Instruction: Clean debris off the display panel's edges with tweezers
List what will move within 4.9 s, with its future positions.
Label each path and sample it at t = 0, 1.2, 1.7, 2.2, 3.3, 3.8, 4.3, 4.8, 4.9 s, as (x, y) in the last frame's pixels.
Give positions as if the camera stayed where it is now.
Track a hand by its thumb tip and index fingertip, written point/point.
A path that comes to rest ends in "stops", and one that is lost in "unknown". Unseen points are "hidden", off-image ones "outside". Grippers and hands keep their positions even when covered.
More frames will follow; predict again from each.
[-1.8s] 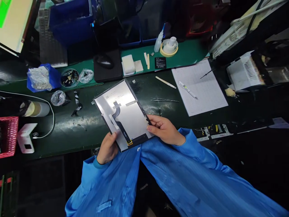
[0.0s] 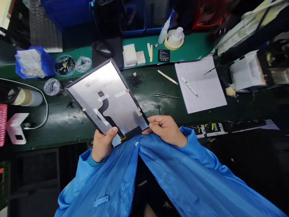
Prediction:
left hand: (116, 128)/(113, 122) (119, 127)/(118, 123) (119, 129)/(119, 125) (119, 130)/(119, 125) (121, 127)/(118, 123) (120, 128)/(118, 125) (121, 127)/(119, 125) (117, 126)/(115, 119) (117, 126)/(115, 121)
right hand: (145, 125)/(143, 126) (147, 125)/(147, 127) (148, 127)/(150, 129) (148, 128)/(148, 129) (149, 126)/(148, 127) (150, 126)/(147, 126) (150, 125)/(147, 126) (151, 130)/(143, 125) (151, 131)/(143, 125)

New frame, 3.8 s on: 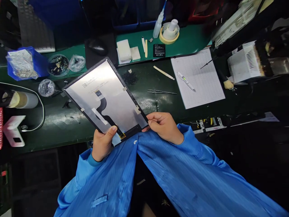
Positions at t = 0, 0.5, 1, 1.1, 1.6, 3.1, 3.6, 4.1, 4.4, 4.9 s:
silver-backed display panel with flex cable: (107, 102) (107, 102) (109, 104) (109, 104) (107, 102) hidden hidden (82, 110) stops
metal tweezers: (162, 92) (162, 92) (162, 92) (162, 92) (162, 92) (124, 131) (125, 132) stops
left hand: (116, 127)/(114, 124) (116, 126)/(115, 123) (112, 124)/(110, 118) (112, 125)/(110, 119) (86, 128)/(105, 125) unknown
right hand: (145, 123)/(143, 123) (145, 123)/(142, 123) (145, 127)/(138, 122) (145, 128)/(138, 123) (138, 126)/(132, 122) (134, 131)/(126, 130) (135, 131)/(127, 130) (135, 131)/(130, 130) stops

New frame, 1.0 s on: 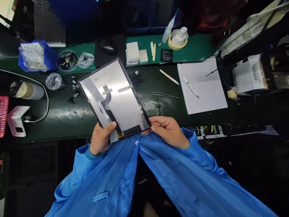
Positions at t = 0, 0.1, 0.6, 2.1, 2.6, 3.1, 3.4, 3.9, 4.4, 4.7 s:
silver-backed display panel with flex cable: (116, 101) (116, 102) (115, 99) hidden hidden (89, 105) (90, 105) stops
metal tweezers: (166, 96) (166, 96) (166, 96) (129, 130) (129, 130) stops
left hand: (117, 122)/(115, 116) (117, 122)/(115, 117) (92, 122)/(110, 122) unknown
right hand: (150, 127)/(142, 122) (150, 128)/(142, 123) (143, 126)/(137, 121) (138, 130)/(130, 129) (138, 131)/(131, 129) (139, 131)/(134, 129) stops

